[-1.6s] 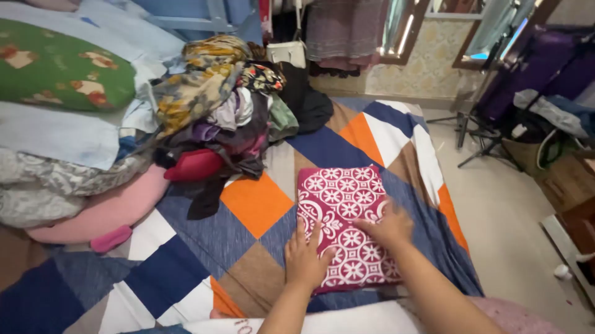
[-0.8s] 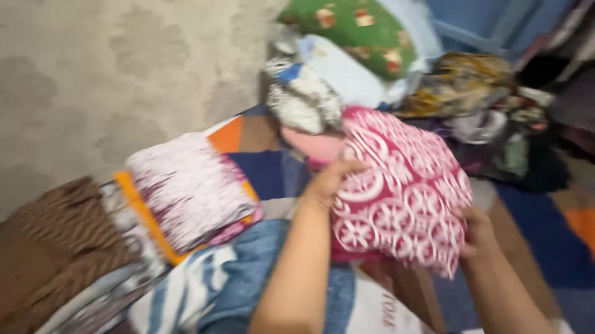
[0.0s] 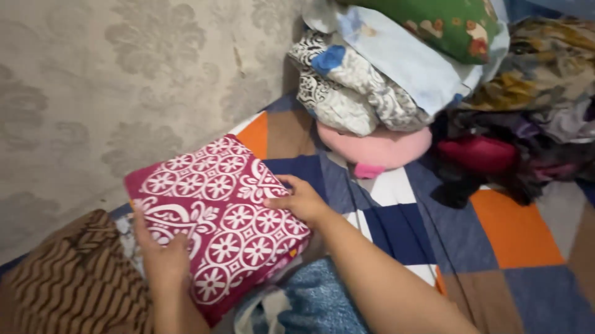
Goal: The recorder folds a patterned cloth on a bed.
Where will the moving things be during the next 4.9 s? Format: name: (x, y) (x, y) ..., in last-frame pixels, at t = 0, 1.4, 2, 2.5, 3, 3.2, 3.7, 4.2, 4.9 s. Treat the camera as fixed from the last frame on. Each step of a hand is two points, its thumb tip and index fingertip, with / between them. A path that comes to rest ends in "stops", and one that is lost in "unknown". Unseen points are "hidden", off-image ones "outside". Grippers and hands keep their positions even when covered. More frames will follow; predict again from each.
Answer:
folded magenta cloth with white pattern: (218, 223) (245, 197) stops
beige dress with yellow and blue flowers: (537, 67) (537, 67) (537, 67) (537, 67) (537, 67) (537, 67) (537, 67) outside (568, 243)
left hand: (185, 237)/(137, 207) (236, 191)/(207, 174) (235, 201)/(214, 181) (452, 269)/(452, 223) (427, 232)/(425, 206) (417, 224)/(413, 203) (534, 131)/(534, 91) outside outside
right hand: (266, 204)/(269, 181) (274, 249)/(292, 193) outside/(497, 331) outside outside outside/(571, 329) outside/(573, 327) (546, 328)/(553, 315) outside

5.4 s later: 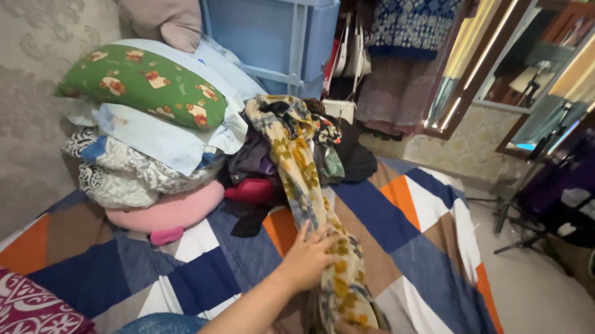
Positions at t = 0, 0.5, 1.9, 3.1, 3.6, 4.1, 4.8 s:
beige dress with yellow and blue flowers: (311, 209) (295, 214) (358, 262) (329, 235) (333, 234) (427, 246) (408, 228)
left hand: (321, 259)/(338, 249) (275, 261)/(279, 252) (348, 318)/(362, 304) (267, 188)/(265, 174) (275, 242)/(265, 220) (231, 215)/(230, 205) (243, 211)/(248, 192)
right hand: (364, 323)/(349, 301) (348, 309)/(340, 302) (437, 253)/(431, 259) (403, 251)/(403, 237) (392, 269)/(395, 254) unknown

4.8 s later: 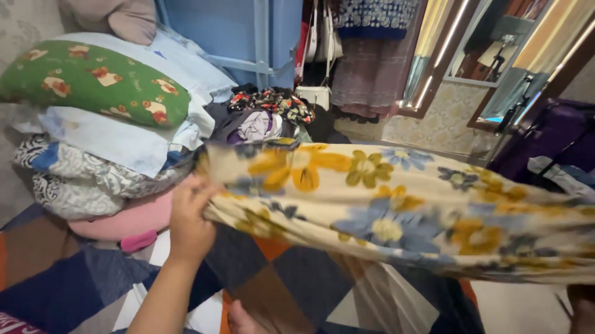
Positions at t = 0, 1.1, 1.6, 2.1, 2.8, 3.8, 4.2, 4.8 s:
beige dress with yellow and blue flowers: (390, 209) (357, 233) (348, 234) (346, 257) (357, 255) (349, 255) stops
left hand: (214, 208)/(217, 188) (170, 223)/(180, 219) (179, 230)/(184, 222) (208, 256)/(211, 255) (237, 265)/(232, 264) (225, 243)/(223, 242) (224, 242)/(223, 227) (240, 265)/(231, 239)

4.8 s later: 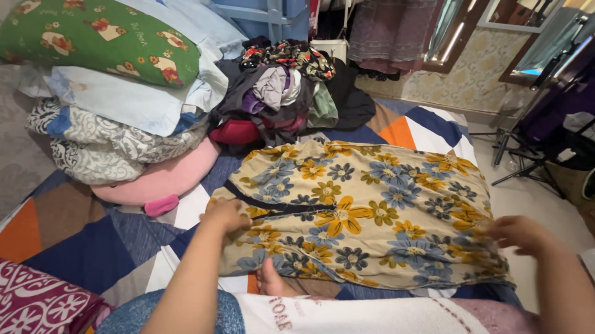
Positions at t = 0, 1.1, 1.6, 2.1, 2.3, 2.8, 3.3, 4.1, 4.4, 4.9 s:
beige dress with yellow and blue flowers: (358, 215) (356, 190) (348, 213) (357, 222) (360, 223) (351, 230) (351, 231) (348, 219) stops
left hand: (250, 223)/(240, 198) (209, 190)/(204, 181) (207, 220)/(195, 207) (211, 242)/(208, 230) (222, 236)/(210, 218) (242, 179)/(226, 167) (272, 155)/(268, 149) (339, 183)/(322, 158) (334, 196)/(322, 174) (263, 216)/(258, 202)
right hand: (483, 233)/(485, 232) (557, 244)/(560, 243) unknown

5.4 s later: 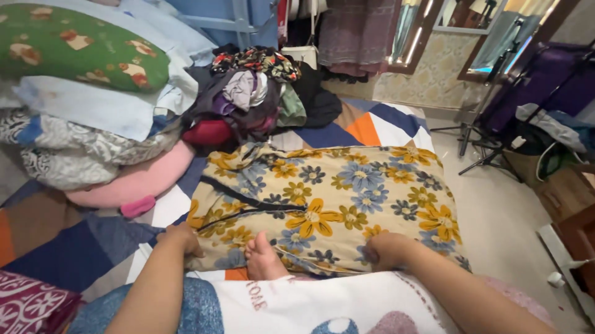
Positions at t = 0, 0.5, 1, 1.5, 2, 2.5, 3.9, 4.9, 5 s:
left hand: (201, 254)/(183, 231) (211, 228)/(197, 213) (208, 218)/(195, 219) (184, 210)/(182, 203) (212, 229)/(215, 204) (229, 221)/(209, 206) (187, 232)/(176, 230) (185, 243)/(176, 243) (194, 255)/(184, 255)
right hand: (375, 272)/(376, 261) (388, 256)/(382, 252) (365, 246)/(364, 240) (364, 240)/(368, 234) (353, 229)/(349, 204) (346, 232)/(342, 206) stops

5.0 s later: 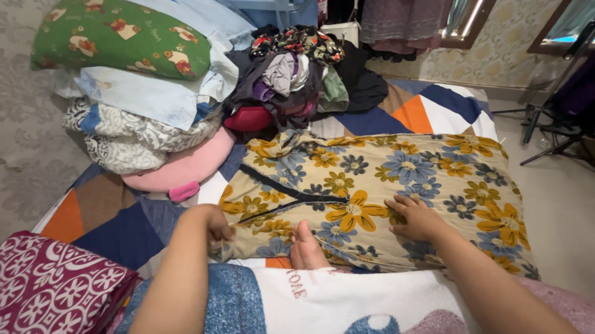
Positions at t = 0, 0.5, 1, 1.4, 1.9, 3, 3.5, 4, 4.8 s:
left hand: (231, 241)/(222, 240) (218, 234)/(222, 223) (236, 214)/(241, 207) (234, 203)/(240, 197) (233, 199)/(237, 193) (262, 222)/(270, 201) (283, 219)/(285, 211) (275, 212)/(284, 201) (271, 202)/(282, 192)
right hand: (391, 231)/(387, 200) (392, 231)/(388, 200) (391, 231)/(388, 202) (393, 231)/(390, 203) (363, 269)/(360, 237) (353, 252)/(350, 242) (356, 248)/(349, 238) (373, 249)/(369, 248) (416, 223)/(420, 219)

